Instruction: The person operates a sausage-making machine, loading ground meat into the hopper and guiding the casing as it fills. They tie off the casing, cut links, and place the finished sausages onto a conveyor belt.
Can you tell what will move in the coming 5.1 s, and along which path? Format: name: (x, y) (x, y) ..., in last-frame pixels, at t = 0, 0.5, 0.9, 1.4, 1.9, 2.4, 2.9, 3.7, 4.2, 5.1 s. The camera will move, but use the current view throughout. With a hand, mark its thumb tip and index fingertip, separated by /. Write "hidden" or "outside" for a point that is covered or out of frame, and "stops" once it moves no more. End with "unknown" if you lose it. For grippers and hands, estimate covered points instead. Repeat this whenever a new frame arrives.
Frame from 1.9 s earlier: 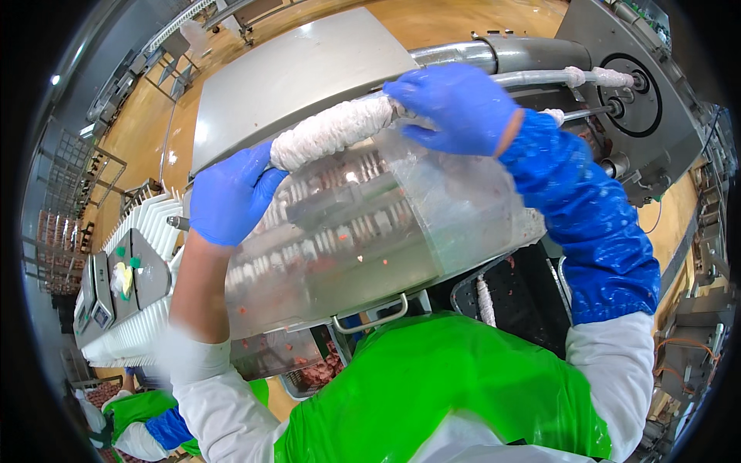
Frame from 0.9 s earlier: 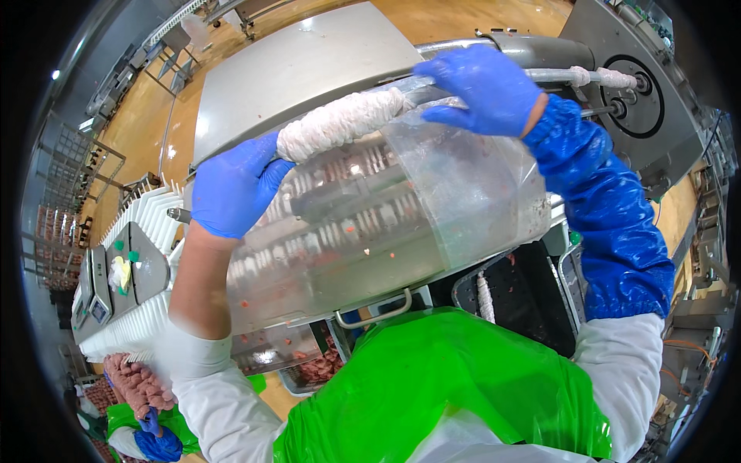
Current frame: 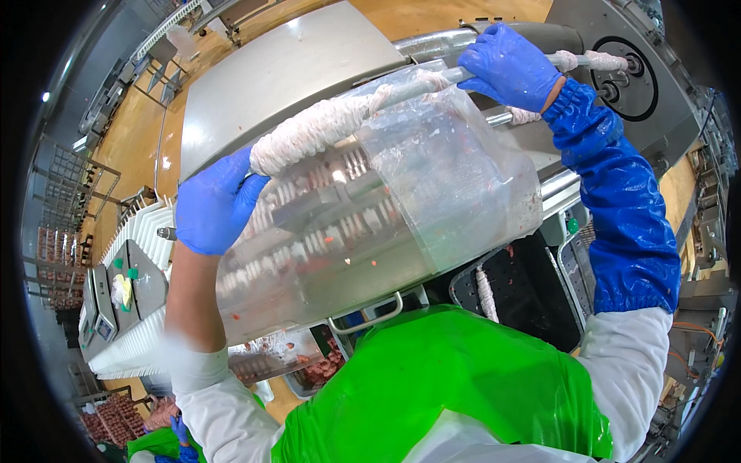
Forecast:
metal rod with bunched casing: (324, 125) (324, 124) (325, 127) (324, 127) (310, 133) (321, 129) (313, 129) (313, 129) (310, 133) (323, 127)
right hand: (462, 85)/(471, 63) (446, 92)/(452, 68) (480, 82)/(475, 61) (480, 83)/(471, 61) (429, 87)/(424, 58) (482, 82)/(481, 54) (488, 74)/(488, 58) (457, 86)/(454, 66) (442, 92)/(441, 72) (449, 91)/(458, 71)

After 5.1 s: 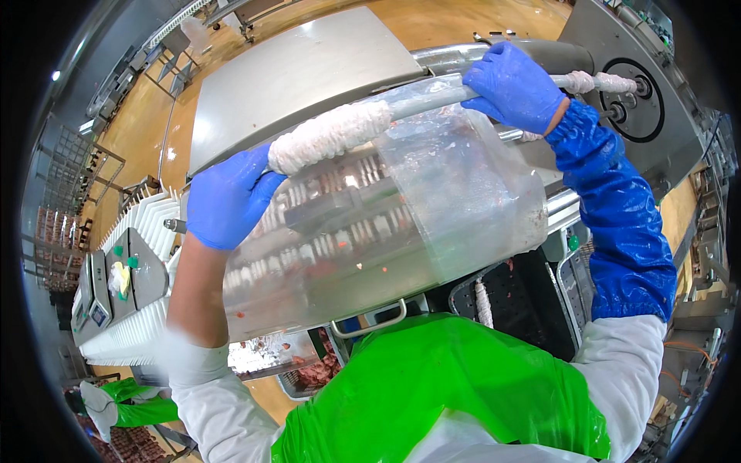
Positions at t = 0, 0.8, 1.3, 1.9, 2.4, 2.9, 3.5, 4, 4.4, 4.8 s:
metal rod with bunched casing: (340, 131) (337, 132) (335, 130) (160, 151) (597, 293) (609, 308) (627, 277) hidden hidden hidden
bunched pale sausage casing: (607, 82) (607, 82) (607, 82) (607, 82) (607, 82) (607, 82) (607, 82) (609, 85) (627, 90) (625, 88)
left hand: (281, 175)/(280, 142) (273, 173)/(273, 147) (272, 175)/(272, 145) (105, 227)/(103, 204) (521, 245)/(594, 216) (498, 85)/(510, 49) (511, 86)/(494, 66) (492, 94)/(472, 87) (421, 94)/(403, 103) (310, 129)/(304, 99)
right hand: (465, 105)/(475, 86) (447, 105)/(455, 89) (500, 90)/(505, 78) (521, 115)/(511, 67) (566, 298)/(574, 287) (589, 336)/(589, 339) (610, 269)/(620, 270) (599, 64)/(613, 38) (551, 85)/(553, 70) (556, 81)/(560, 68)

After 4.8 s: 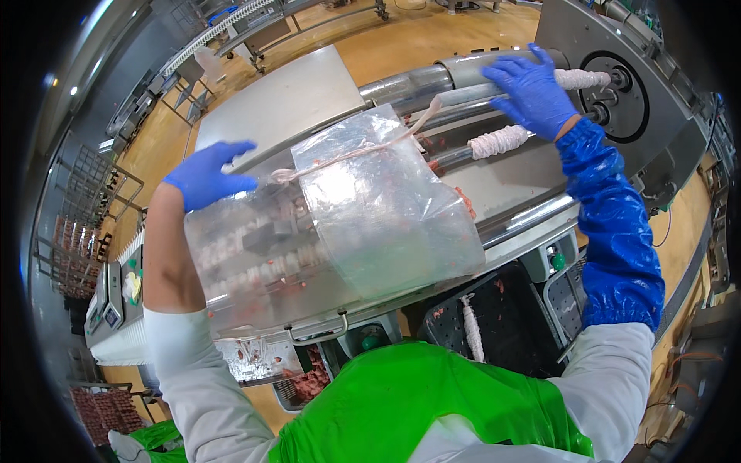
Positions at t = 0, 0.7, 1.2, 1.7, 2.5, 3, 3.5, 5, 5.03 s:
bunched pale sausage casing: (572, 79) (576, 82) (555, 84) (564, 82) (559, 80) (540, 87) (540, 90) (535, 106) (535, 106)
left hand: (252, 174)/(253, 148) (380, 143)/(377, 102) (460, 116)/(444, 106) (378, 103)/(377, 86) (434, 114)/(427, 116) (437, 112)/(427, 114) (397, 115)/(390, 121) (360, 340)/(372, 350) (360, 340)/(371, 350)
right hand: (491, 91)/(494, 76) (501, 91)/(504, 77) (466, 107)/(448, 77) (454, 106)/(451, 89) (586, 67)/(575, 66) (555, 76)/(544, 74) (441, 105)/(436, 97) (557, 258)/(571, 247) (557, 258)/(571, 247)

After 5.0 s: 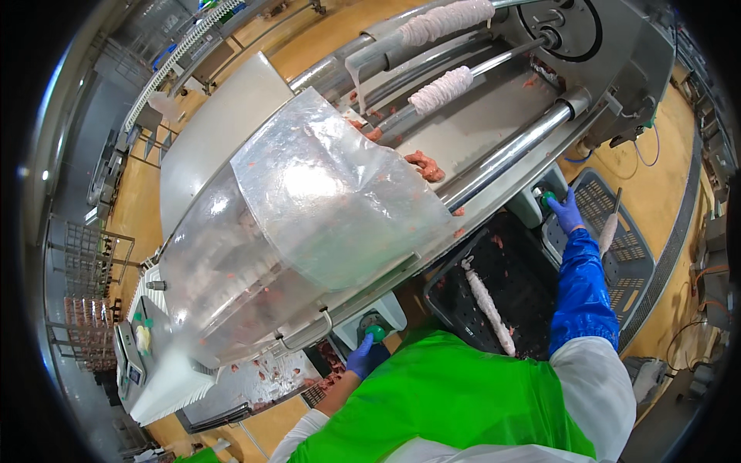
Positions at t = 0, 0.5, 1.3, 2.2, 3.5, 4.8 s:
left hand: (365, 332)/(380, 338) (375, 330)/(381, 332) (372, 328)/(375, 330) (383, 325)/(377, 319) (308, 387)/(307, 376) (273, 424)/(272, 417)
right hand: (549, 199)/(562, 184) (549, 197)/(568, 185) (546, 194)/(564, 183) (543, 194)/(556, 185) (290, 365)/(282, 360) (281, 381)/(281, 376)

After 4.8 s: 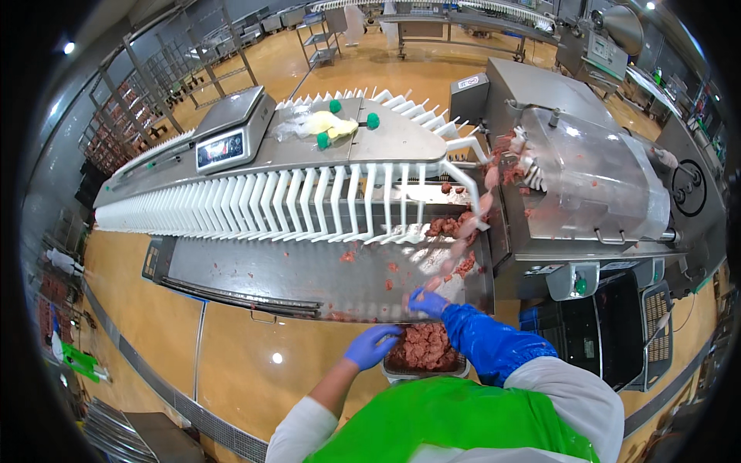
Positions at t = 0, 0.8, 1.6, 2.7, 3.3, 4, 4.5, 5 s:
string of sausage links: (465, 237) (479, 250) (420, 262) (395, 259) (397, 259) (400, 255) (392, 250) (391, 259)
left hand: (395, 346)/(397, 336) (467, 330)/(462, 327) (411, 310)/(407, 317) (379, 311)/(378, 305) (392, 320)/(395, 316) (340, 315)/(347, 320) (342, 304)/(343, 310) (361, 310)/(358, 297)
right hand: (410, 306)/(406, 302) (471, 333)/(465, 322) (440, 303)/(436, 292) (404, 311)/(407, 317) (389, 300)/(378, 298) (442, 285)/(446, 279) (385, 269)/(378, 261) (369, 297)/(364, 303)

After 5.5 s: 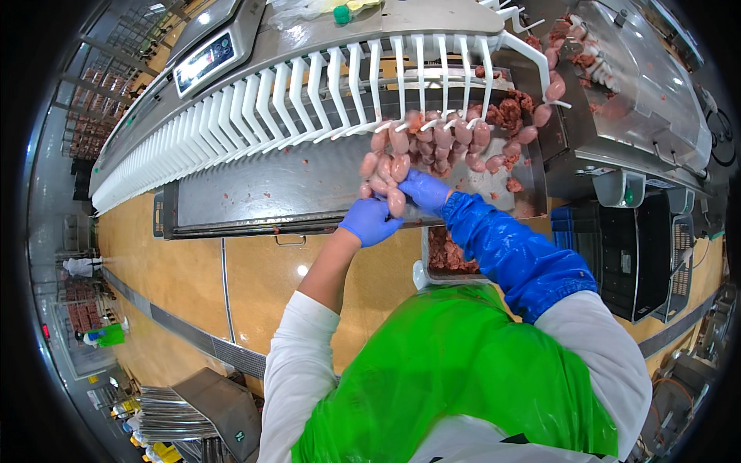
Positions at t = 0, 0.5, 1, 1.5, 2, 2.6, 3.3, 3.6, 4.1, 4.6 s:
string of sausage links: (421, 146) (477, 138) (492, 147) (492, 147) (492, 147) (492, 147) (492, 147) (492, 147) hidden hidden
left hand: (396, 220)/(388, 213) (422, 132)/(418, 126) (364, 185)/(351, 180) (376, 198)/(362, 193) (383, 295)/(360, 291) (443, 233)/(430, 239) (702, 92)/(695, 82) unknown
right hand: (396, 185)/(388, 181) (494, 217)/(488, 195) (622, 219)/(616, 214) (693, 167)/(690, 158) (681, 116)/(682, 121) (681, 124)/(678, 117) (697, 94)/(697, 86) (697, 94)/(697, 86) unknown

